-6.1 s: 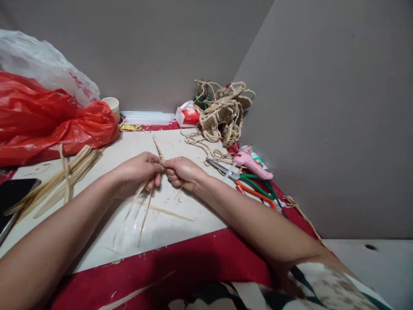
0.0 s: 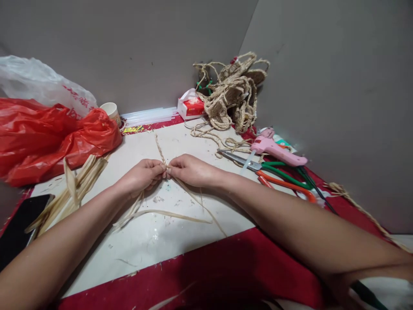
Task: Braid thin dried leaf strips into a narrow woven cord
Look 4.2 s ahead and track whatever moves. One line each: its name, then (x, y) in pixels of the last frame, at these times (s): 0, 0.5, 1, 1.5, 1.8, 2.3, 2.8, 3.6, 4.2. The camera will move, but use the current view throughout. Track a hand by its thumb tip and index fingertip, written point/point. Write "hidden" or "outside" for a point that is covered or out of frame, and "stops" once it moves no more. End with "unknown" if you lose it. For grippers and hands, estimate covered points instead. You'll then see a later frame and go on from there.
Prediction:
thin dried leaf strip: (173, 214) (173, 214) (173, 214) (173, 214) (173, 214) (173, 214) (173, 214) (158, 225) (102, 223)
left hand: (168, 167)/(166, 177) (167, 165)/(157, 177) (169, 164)/(167, 171) (169, 171)/(163, 180) (170, 181)/(166, 191) (162, 161)/(162, 166) (154, 162)/(154, 171) (116, 205)/(117, 211) (125, 166)/(122, 158)
right hand: (168, 170)/(171, 179) (166, 177)/(168, 184) (165, 151)/(173, 163) (165, 166)/(175, 172) (164, 166)/(174, 172) (163, 167)/(167, 172) (169, 162)/(173, 165) (168, 160)/(174, 161) (166, 162)/(171, 164)

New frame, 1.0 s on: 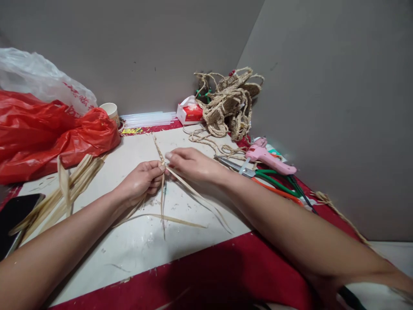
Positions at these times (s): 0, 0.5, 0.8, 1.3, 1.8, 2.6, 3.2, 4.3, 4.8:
thin dried leaf strip: (173, 220) (173, 220) (173, 220) (173, 220) (173, 220) (155, 229) (101, 224) (139, 202) hidden
left hand: (168, 166)/(166, 174) (168, 174)/(162, 183) (169, 184)/(164, 194) (162, 163)/(161, 168) (153, 164)/(153, 173) (111, 206)/(112, 213) (125, 166)/(122, 158) (165, 172)/(160, 170) (158, 173)/(157, 179)
right hand: (165, 154)/(173, 166) (164, 168)/(174, 175) (163, 169)/(173, 175) (162, 170)/(166, 175) (168, 165)/(172, 168) (168, 163)/(174, 164) (165, 165)/(171, 167) (163, 169)/(169, 173) (162, 169)/(168, 174)

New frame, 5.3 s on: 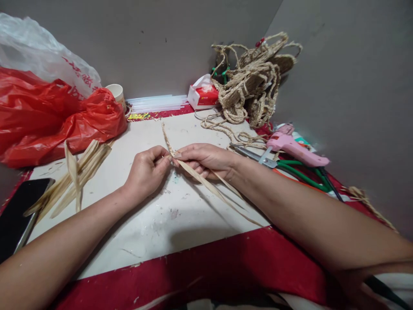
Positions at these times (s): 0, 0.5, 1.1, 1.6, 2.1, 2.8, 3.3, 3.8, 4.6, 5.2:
braided dried leaf cord: (173, 156) (174, 159) (173, 163) (172, 164) (168, 159) (170, 163) (173, 164) (171, 166) (171, 166) (167, 162)
left hand: (169, 159)/(170, 165) (174, 159)/(168, 164) (175, 163)/(169, 167) (175, 163)/(165, 170) (175, 161)/(161, 167) (179, 169)/(176, 171) (169, 161)/(166, 165) (173, 167)/(170, 176) (174, 166)/(163, 177) (175, 165)/(165, 173)
right hand: (172, 160)/(177, 165) (169, 163)/(181, 172) (176, 165)/(182, 177) (170, 182)/(172, 186) (167, 156)/(172, 168) (168, 161)/(175, 171) (169, 168)/(178, 170) (171, 170)/(178, 175) (172, 176)/(174, 185) (167, 157)/(173, 172)

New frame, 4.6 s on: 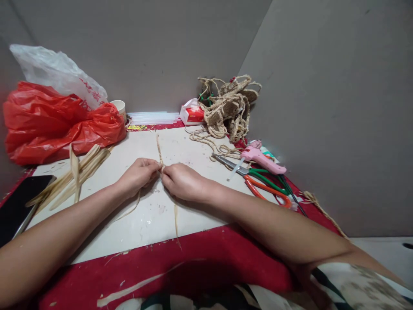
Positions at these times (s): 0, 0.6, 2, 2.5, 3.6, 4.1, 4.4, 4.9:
wide dried leaf strip: (75, 170) (75, 170) (75, 170) (75, 170) (75, 170) (75, 170) (67, 156) (177, 179)
right hand: (162, 176)/(164, 185) (159, 159)/(163, 172) (158, 168)/(160, 173) (161, 173)/(165, 182) (161, 241)/(172, 243) (73, 175)/(69, 169) (58, 172)/(71, 170) (171, 172)/(174, 167)

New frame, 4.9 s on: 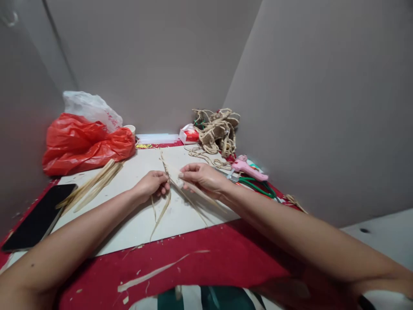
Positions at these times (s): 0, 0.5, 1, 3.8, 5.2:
wide dried leaf strip: (183, 183) (171, 200) (156, 214) (101, 190) (101, 190)
tapered dried leaf strip: hidden hidden hidden (128, 142) (175, 180)
right hand: (178, 177)/(181, 173) (170, 204)/(175, 203) (162, 189)/(170, 193) (126, 150)/(132, 162) (175, 175)/(179, 178)

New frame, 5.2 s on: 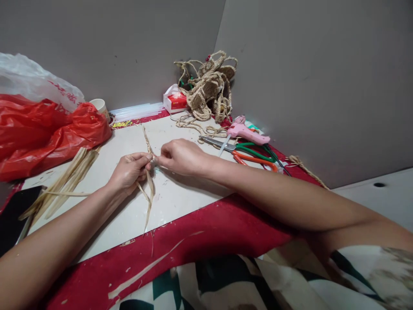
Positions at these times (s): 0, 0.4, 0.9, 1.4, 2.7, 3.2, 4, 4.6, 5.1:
tapered dried leaf strip: (157, 164) (187, 173) (187, 186) (187, 189) hidden (187, 178) hidden hidden hidden
right hand: (156, 157)/(162, 160) (150, 163)/(151, 167) (151, 159)/(154, 161) (148, 159)/(152, 162) unknown

